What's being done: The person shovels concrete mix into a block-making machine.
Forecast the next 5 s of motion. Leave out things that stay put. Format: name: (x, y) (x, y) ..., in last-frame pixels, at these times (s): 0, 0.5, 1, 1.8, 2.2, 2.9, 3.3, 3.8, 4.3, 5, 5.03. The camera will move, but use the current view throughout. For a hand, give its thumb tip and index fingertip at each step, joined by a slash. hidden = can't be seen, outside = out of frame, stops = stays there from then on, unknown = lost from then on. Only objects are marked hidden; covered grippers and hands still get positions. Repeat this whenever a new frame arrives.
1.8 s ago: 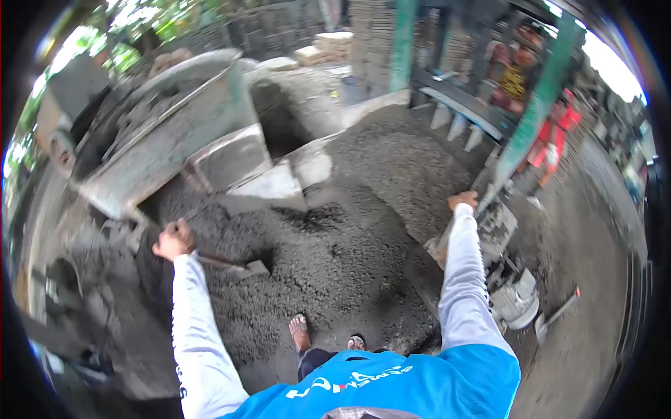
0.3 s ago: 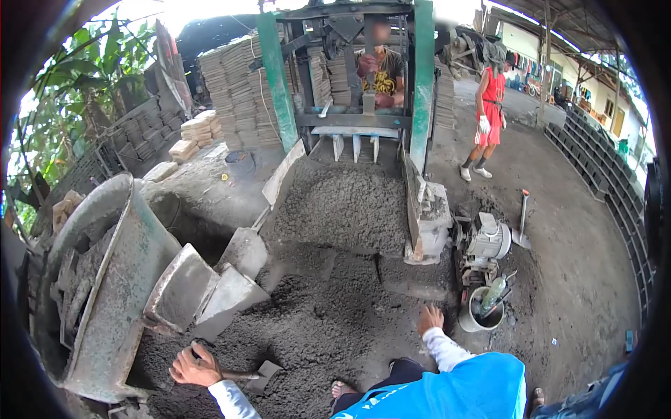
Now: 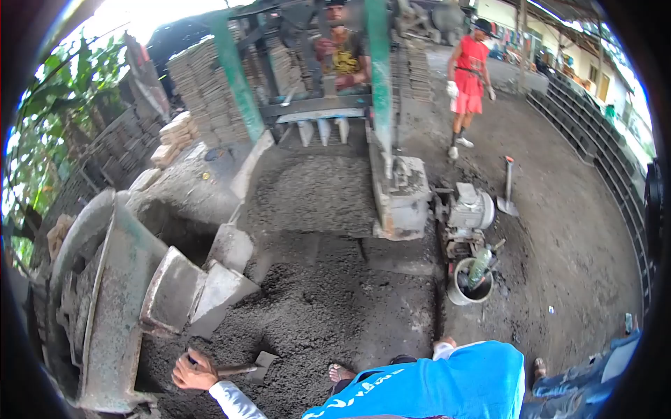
wooden shovel with blue and orange D-grip: (237, 370) (297, 372) (296, 350) (281, 392) (274, 393) (280, 403) (311, 410) (357, 396) (359, 334) (322, 268) (324, 268)
left hand: (189, 351)/(188, 358) (268, 351)/(263, 356) (297, 328)/(287, 323) (321, 377)/(321, 370) (283, 388)/(289, 388) (267, 389)/(275, 388) (284, 406)/(292, 406) (320, 400)/(333, 396) (337, 323)/(343, 328) (318, 252)/(318, 256) (320, 252)/(320, 257)
right hand: (432, 344)/(434, 344) (422, 336)/(424, 333) (446, 374)/(448, 374) (326, 376)/(314, 359) (305, 412)/(294, 407) outside (356, 414)/(346, 398) (415, 356)/(416, 354) (444, 328)/(445, 330) (331, 264)/(334, 263) (334, 262)/(337, 263)

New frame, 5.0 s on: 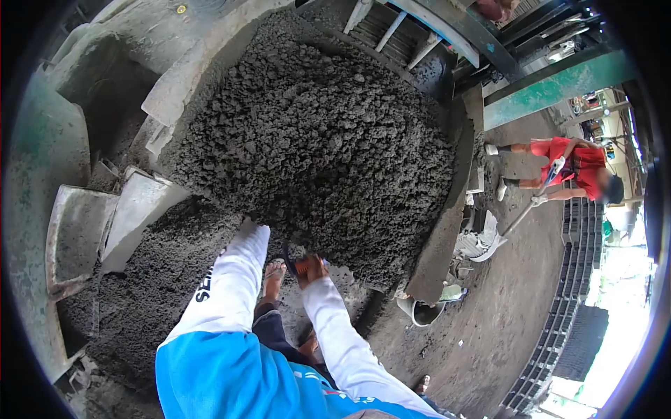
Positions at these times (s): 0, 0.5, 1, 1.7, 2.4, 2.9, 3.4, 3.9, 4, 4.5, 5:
wooden shovel with blue and orange D-grip: (285, 245) (312, 265) (305, 252) (331, 286) (332, 369) (336, 355) (335, 323) (327, 278) (326, 285) (315, 338) (308, 383)
left hand: (286, 204)/(283, 208) (325, 261)/(314, 258) (301, 224)/(295, 223) (337, 275)/(334, 279) (328, 357)/(325, 359) (333, 367)/(330, 369) (323, 338)/(317, 347) (311, 305)/(296, 300) (308, 303)/(293, 301) (317, 341)/(312, 342) (320, 391)/(315, 393)
right hand: (305, 260)/(308, 259) (350, 329)/(349, 330) (320, 272)/(322, 266) (362, 348)/(362, 351) outside/(359, 413) (338, 415)/(338, 414) (331, 368)/(330, 366) (317, 324)/(315, 325) (315, 335)/(312, 336) (320, 400)/(318, 402) outside

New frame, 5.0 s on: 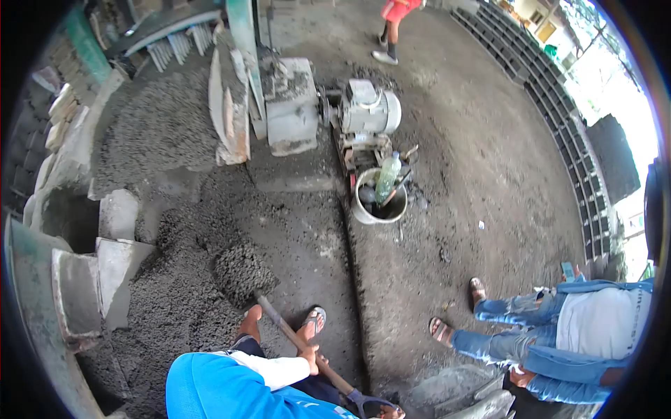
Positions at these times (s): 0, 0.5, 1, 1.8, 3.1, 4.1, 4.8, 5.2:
wooden shovel with blue and orange D-grip: (297, 340) (207, 209) (163, 194) (247, 291) (243, 240) (286, 359) (115, 226) (159, 214)
left hand: (318, 345)/(317, 351) (239, 217)/(240, 221) (179, 180)/(185, 193) (263, 293)/(261, 297) (246, 261)/(239, 267) (306, 363)/(304, 364) (123, 187)/(134, 204) (139, 198)/(146, 210)
right hand: (377, 400)/(376, 401) (368, 349)/(363, 355) (277, 341)/(274, 336) (300, 356)/(301, 352) (260, 287)/(259, 289) outside (260, 403)/(250, 405) (273, 331)/(274, 326)

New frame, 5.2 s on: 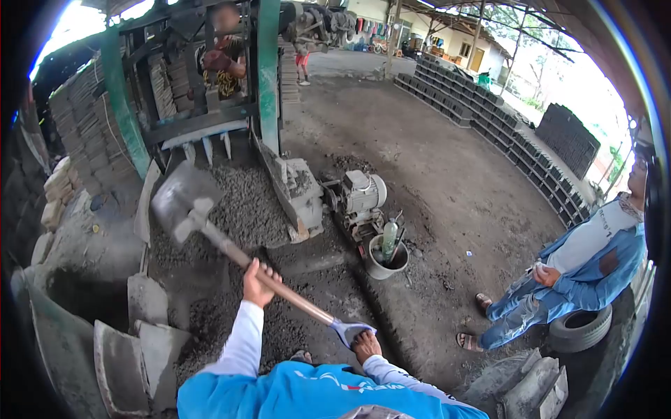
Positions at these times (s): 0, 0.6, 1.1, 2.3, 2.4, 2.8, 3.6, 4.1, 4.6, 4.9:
wooden shovel with blue and orange D-grip: (262, 275) (296, 346) (336, 347) (320, 274) (312, 264) (310, 232) (309, 205) (345, 254) (344, 261) (331, 252)
left hand: (256, 260)/(262, 268) (266, 330)/(275, 339) (303, 337)/(301, 336) (292, 399)/(299, 402) (292, 403)/(299, 404) (269, 361)/(273, 365) (305, 332)/(310, 334) (351, 263)/(359, 267) (363, 276)/(363, 277) (344, 268)/(344, 270)
right hand: (358, 349)/(356, 346) (405, 340)/(401, 330) (418, 347)/(423, 335) (352, 282)/(358, 281) (344, 274)/(350, 273) (328, 243)/(332, 242) (325, 220)/(326, 219) (396, 254)/(398, 257) (396, 264)/(399, 267) (378, 254)/(377, 257)

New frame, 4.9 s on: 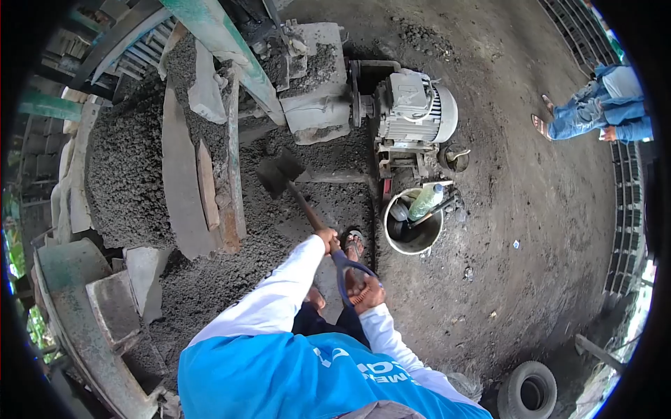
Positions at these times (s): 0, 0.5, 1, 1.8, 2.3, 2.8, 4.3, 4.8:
wooden shovel with blue and orange D-grip: (313, 218) (335, 228) (336, 228) (279, 287) (261, 305) (287, 329) (318, 258) (306, 253)
left hand: (336, 232)/(334, 234) (363, 237)/(362, 244) (362, 242)/(361, 246) (264, 288)/(270, 289) (246, 346)/(243, 344) (257, 331)/(250, 323) (257, 313)/(256, 312) (254, 321)/(254, 321)
right hand: (365, 276)/(362, 278) (407, 289)/(408, 297) (394, 294)/(392, 302) (317, 326)/(324, 313) (284, 322)/(296, 316) (306, 324)/(313, 327) (344, 223)/(361, 206) (308, 203)/(323, 188)

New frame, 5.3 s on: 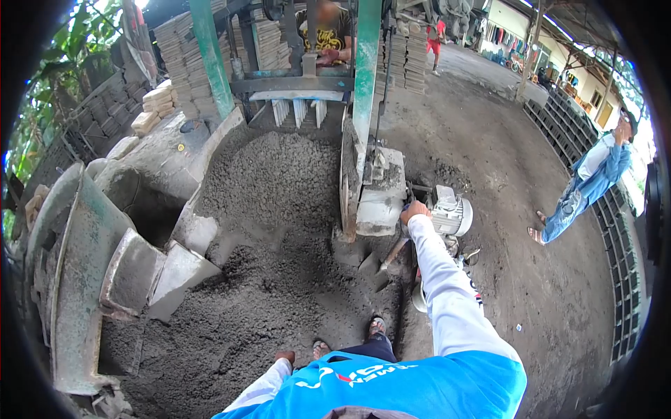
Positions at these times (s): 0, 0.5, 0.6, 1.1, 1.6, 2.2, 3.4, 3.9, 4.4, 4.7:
right hand: (408, 213)/(412, 210) (408, 217)/(414, 214) (409, 217)/(415, 215) (416, 221)/(421, 219) (418, 222)/(421, 219) (422, 224)/(425, 221) (423, 221)/(427, 219) (420, 219)/(424, 216) stops

